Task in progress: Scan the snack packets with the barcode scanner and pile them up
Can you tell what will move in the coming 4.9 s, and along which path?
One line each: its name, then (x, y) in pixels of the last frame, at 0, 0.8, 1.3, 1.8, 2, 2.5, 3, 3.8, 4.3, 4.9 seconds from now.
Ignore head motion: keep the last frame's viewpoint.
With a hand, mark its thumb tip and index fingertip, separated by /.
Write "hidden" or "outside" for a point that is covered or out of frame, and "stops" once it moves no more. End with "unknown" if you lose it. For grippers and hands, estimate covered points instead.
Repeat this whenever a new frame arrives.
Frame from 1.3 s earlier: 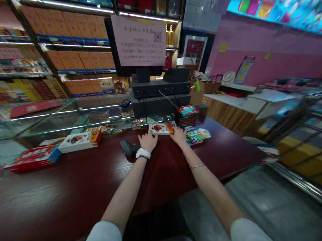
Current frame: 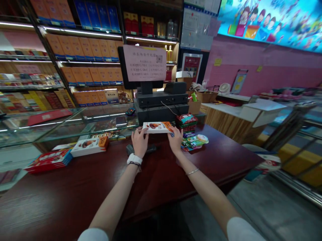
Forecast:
white and orange snack box: (158, 127) (128, 136) (126, 138) (126, 140) (126, 139) (126, 140) (127, 142) (123, 141) stops
black barcode scanner: (131, 149) (131, 149) (131, 149) (131, 149) (131, 149) (131, 149) (131, 149) (133, 152) (134, 153) (129, 156)
left hand: (146, 134)/(147, 128) (111, 143)/(112, 137) (117, 144)/(120, 139) (119, 145)/(121, 141) (115, 145)/(119, 140) (118, 146)/(121, 141) (121, 146)/(123, 142) (119, 145)/(121, 140) (118, 145)/(119, 141) (117, 146)/(119, 142)
right hand: (170, 133)/(168, 128) (142, 137)/(139, 134) (134, 141)/(131, 135) (134, 141)/(130, 139) (136, 140)/(132, 138) (133, 143)/(129, 139) (135, 143)/(132, 139) (140, 156)/(136, 144) (143, 156)/(135, 150) (138, 159)/(131, 152)

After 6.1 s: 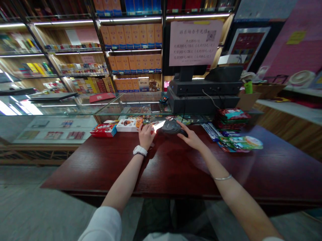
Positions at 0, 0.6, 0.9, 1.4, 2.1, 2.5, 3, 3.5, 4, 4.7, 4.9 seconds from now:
white and orange snack box: (159, 125) (157, 125) (158, 126) (161, 126) (173, 129) (175, 127) (167, 123) (159, 122) (137, 122) (131, 123) (129, 123)
black barcode scanner: (172, 127) (174, 130) (175, 131) (177, 134) (179, 136) stops
left hand: (153, 130)/(154, 128) (154, 130)/(155, 127) (154, 130)/(157, 125) (155, 130)/(158, 125) (160, 131)/(164, 128) (158, 130)/(160, 124) unknown
right hand: (178, 134)/(177, 120) (178, 136)/(177, 121) (179, 138)/(177, 124) (181, 139)/(177, 128) (184, 130)/(182, 124) (187, 128)/(186, 124) (179, 132)/(176, 129) (171, 136)/(166, 128) (148, 137)/(142, 126) (140, 138)/(136, 128) (140, 138)/(137, 128)

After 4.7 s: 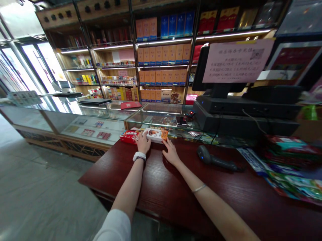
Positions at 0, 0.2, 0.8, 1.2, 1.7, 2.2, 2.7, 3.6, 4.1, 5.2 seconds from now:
left hand: (148, 140)/(147, 132) (148, 143)/(144, 134) (155, 147)/(150, 136) (155, 147)/(151, 135) (155, 147)/(152, 135) (154, 141)/(148, 134) (169, 144)/(164, 134) (258, 187)/(265, 172) (284, 197)/(284, 180) (287, 189)/(284, 171)
right hand: (164, 151)/(162, 139) (164, 151)/(162, 139) (163, 152)/(161, 140) (164, 151)/(162, 137) (165, 151)/(162, 138) (167, 150)/(165, 137) (179, 150)/(175, 137) (284, 190)/(281, 172) outside (309, 189)/(316, 176)

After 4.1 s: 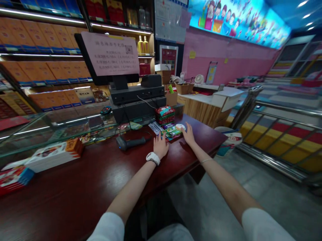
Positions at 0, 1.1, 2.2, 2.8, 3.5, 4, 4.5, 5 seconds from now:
green and yellow snack packet: hidden (172, 128) (121, 130) (105, 138) (104, 142) (104, 143) stops
left hand: (167, 143)/(165, 134) (167, 138)/(164, 129) (113, 141)/(110, 134) (96, 149)/(93, 141) (86, 149)/(91, 146) (93, 153)/(88, 140) (97, 153)/(93, 142) (99, 154)/(92, 140)
right hand: (181, 128)/(184, 123) (175, 132)/(175, 124) (127, 136)/(127, 128) (111, 144)/(111, 135) (116, 139)/(114, 136) (114, 138)/(116, 136) (113, 148)/(109, 135) (116, 146)/(110, 136)

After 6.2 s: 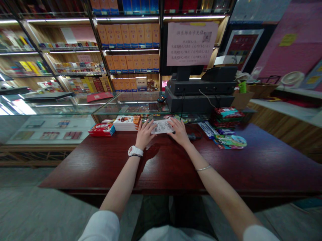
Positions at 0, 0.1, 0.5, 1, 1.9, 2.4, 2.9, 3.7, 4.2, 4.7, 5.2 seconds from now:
black barcode scanner: (189, 137) (189, 137) (189, 137) (189, 137) (174, 133) (175, 128) (175, 124) (167, 132) (167, 131) (177, 130) (179, 132)
green and yellow snack packet: (163, 127) (163, 127) (162, 127) (159, 123) (157, 122) (156, 123) (156, 122) (155, 123) (155, 123) (156, 122) (158, 123)
left hand: (155, 134)/(157, 126) (155, 134)/(157, 126) (154, 133)/(156, 125) (152, 131)/(152, 123) stops
right hand: (169, 132)/(167, 121) (169, 132)/(167, 121) (169, 131)/(167, 121) (175, 128)/(174, 121) (178, 139)/(175, 128) (179, 135)/(177, 125) (176, 132)/(178, 118) (171, 138)/(169, 125) (171, 137)/(169, 124) (181, 135)/(176, 122) (184, 136)/(178, 124)

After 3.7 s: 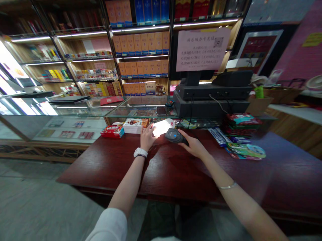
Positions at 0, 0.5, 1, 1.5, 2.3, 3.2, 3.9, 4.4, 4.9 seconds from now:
black barcode scanner: (175, 137) (176, 136) (185, 136) (187, 137) (188, 141) stops
green and yellow snack packet: (163, 127) (163, 127) (164, 126) (166, 127) (175, 133) (174, 131) (154, 149) (142, 150) (134, 140)
left hand: (157, 135)/(157, 128) (158, 135)/(157, 128) (158, 134)/(158, 128) (159, 135)/(159, 129) (167, 139)/(168, 133) (161, 134)/(165, 135) (138, 153)/(146, 152) (135, 158)/(137, 153) (131, 145)/(129, 141)
right hand: (179, 143)/(177, 130) (179, 143)/(177, 129) (190, 141)/(184, 127) (192, 142)/(186, 129) (187, 135)/(187, 126) (187, 135)/(182, 130) (167, 151)/(160, 149) (152, 159)/(148, 153) (139, 149)/(138, 142)

